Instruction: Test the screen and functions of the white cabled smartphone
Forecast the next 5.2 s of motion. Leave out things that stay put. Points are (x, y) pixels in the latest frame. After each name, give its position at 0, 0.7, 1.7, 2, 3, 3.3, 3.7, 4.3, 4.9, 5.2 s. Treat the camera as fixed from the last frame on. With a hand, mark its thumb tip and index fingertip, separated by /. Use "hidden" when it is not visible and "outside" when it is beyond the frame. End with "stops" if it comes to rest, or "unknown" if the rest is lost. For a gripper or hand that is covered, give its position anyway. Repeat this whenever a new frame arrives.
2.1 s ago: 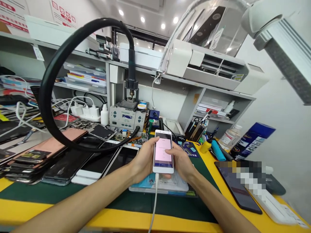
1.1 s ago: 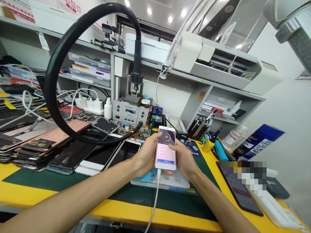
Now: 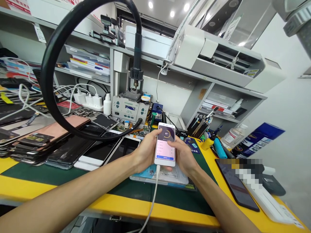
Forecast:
left hand: (164, 131)/(176, 139) (164, 131)/(176, 140) (163, 130)/(176, 138) (163, 131)/(176, 139) (167, 135)/(176, 140) (167, 135)/(176, 141) (167, 134)/(175, 141) (168, 136)/(176, 141) stops

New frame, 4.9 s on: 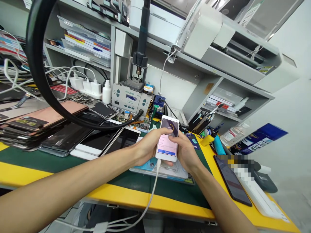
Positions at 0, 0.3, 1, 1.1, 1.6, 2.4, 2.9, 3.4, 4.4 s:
left hand: (173, 131)/(179, 138) (173, 131)/(179, 138) (173, 131)/(180, 138) (173, 131)/(179, 138) (172, 131)/(179, 136) (172, 131)/(180, 136) (172, 132)/(180, 138) (169, 128)/(180, 135) (168, 121)/(181, 131)

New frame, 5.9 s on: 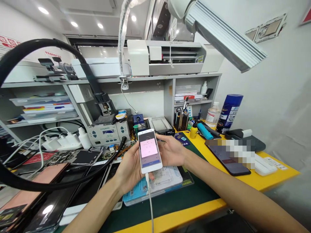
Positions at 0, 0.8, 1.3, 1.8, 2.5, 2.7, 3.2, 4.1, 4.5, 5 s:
right hand: (156, 133)/(155, 145) (155, 133)/(151, 145) (153, 134)/(148, 144) (153, 136)/(149, 146) (152, 138)/(146, 145) (153, 137)/(144, 145) (152, 140)/(146, 147) (150, 145)/(146, 146) (148, 147)/(146, 145) (147, 151)/(147, 148)

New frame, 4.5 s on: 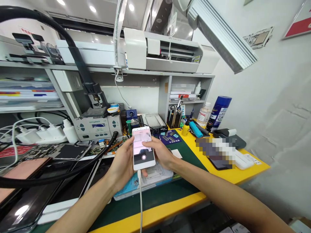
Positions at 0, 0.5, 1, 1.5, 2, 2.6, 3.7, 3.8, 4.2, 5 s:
left hand: (138, 138)/(149, 138) (139, 139)/(148, 138) (139, 140)/(148, 138) (139, 140)/(149, 139) (139, 139)/(148, 138) (140, 141)/(147, 140) (142, 142)/(149, 142) (142, 142)/(149, 142) (142, 142)/(150, 144) (144, 143)/(150, 144)
right hand: (142, 142)/(139, 140) (140, 146)/(140, 142) (140, 149)/(140, 143) stops

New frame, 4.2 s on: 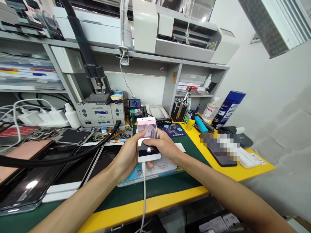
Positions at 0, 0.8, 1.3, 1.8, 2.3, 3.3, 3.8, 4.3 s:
left hand: (147, 133)/(155, 135) (150, 134)/(155, 135) (150, 134)/(155, 134) (149, 134)/(154, 136) (144, 129)/(155, 130) (138, 126)/(155, 131) stops

